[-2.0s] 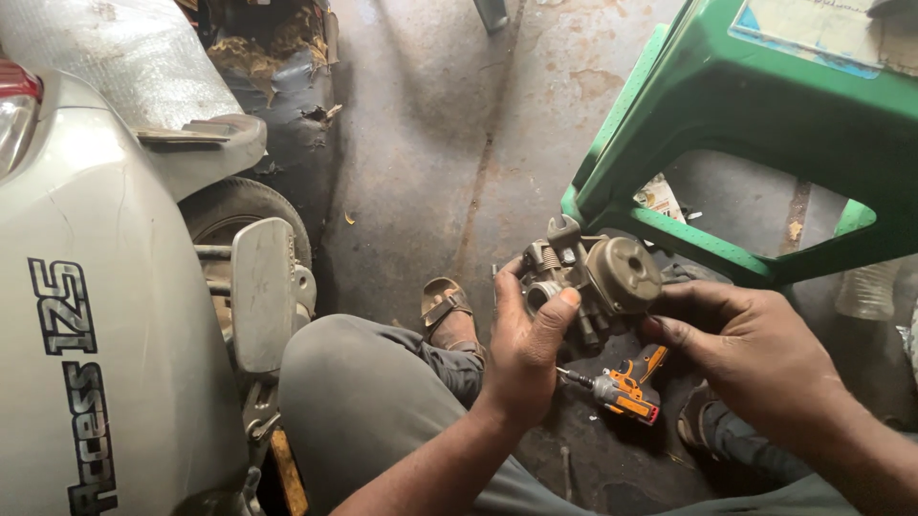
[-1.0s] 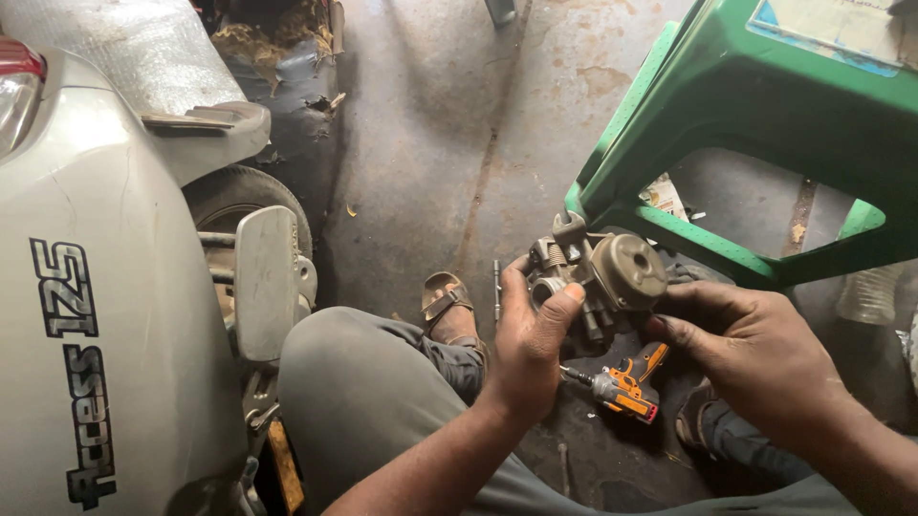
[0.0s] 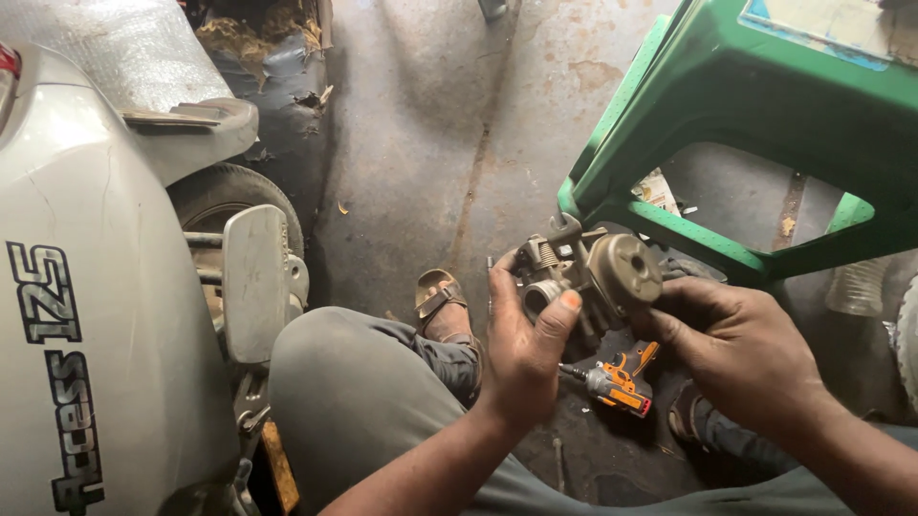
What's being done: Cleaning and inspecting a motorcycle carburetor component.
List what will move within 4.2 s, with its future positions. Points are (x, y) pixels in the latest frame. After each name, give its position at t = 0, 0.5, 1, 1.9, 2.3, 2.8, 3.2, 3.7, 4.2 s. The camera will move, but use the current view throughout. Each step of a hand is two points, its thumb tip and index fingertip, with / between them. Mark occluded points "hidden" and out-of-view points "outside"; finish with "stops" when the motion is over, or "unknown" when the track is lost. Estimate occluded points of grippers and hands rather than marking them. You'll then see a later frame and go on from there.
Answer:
left hand: (564, 296)/(545, 248) (560, 297)/(542, 247) (558, 299)/(537, 249) (539, 278)/(555, 254) (550, 284)/(553, 245) (556, 289)/(544, 237) (548, 274)/(557, 242) (550, 268)/(561, 240) (545, 266)/(565, 241)
right hand: (638, 317)/(630, 304) (646, 323)/(632, 304) (636, 322)/(633, 300) (631, 312)/(631, 290) (643, 316)/(636, 297) (658, 316)/(645, 298) (648, 307)/(642, 290) (644, 308)/(649, 291) (633, 303)/(648, 287)

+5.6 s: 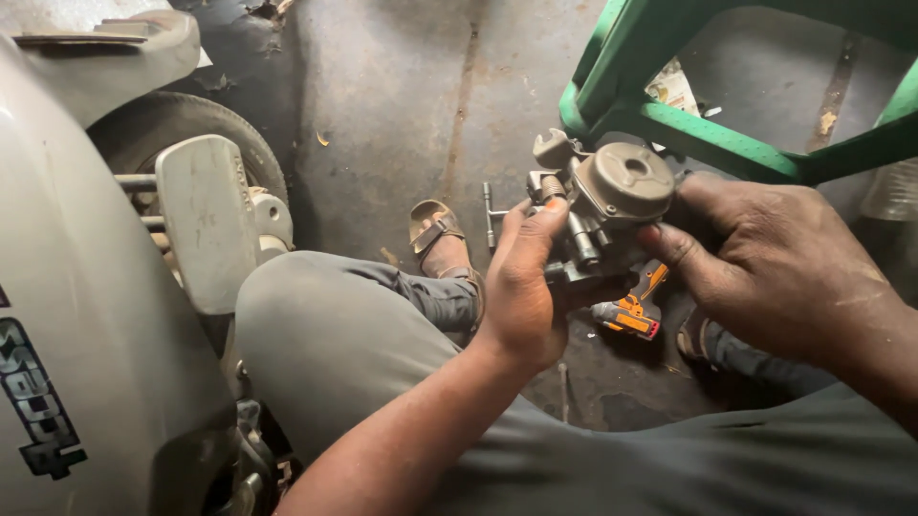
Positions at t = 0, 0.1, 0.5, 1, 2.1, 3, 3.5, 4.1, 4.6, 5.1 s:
grey metal carburetor: (604, 204) (604, 207) (608, 200) (590, 203) (598, 225) (612, 215) (596, 211) (581, 211) (580, 215) (609, 217)
left hand: (548, 203)/(580, 182) (547, 204)/(580, 182) (543, 197)/(595, 185) (538, 207)/(564, 179) (567, 232)/(551, 186) (579, 247)/(553, 176) (565, 241)/(541, 172) (505, 205)/(587, 186) (518, 224)/(549, 185) (569, 246)/(544, 179)
right hand: (650, 241)/(662, 220) (652, 237)/(662, 219) (688, 228)/(672, 205) (652, 239)/(663, 223) (663, 259)/(659, 231) (665, 259)/(663, 254) (654, 248)/(643, 209) (680, 264)/(677, 250) (677, 264)/(673, 240) (660, 264)/(647, 244)

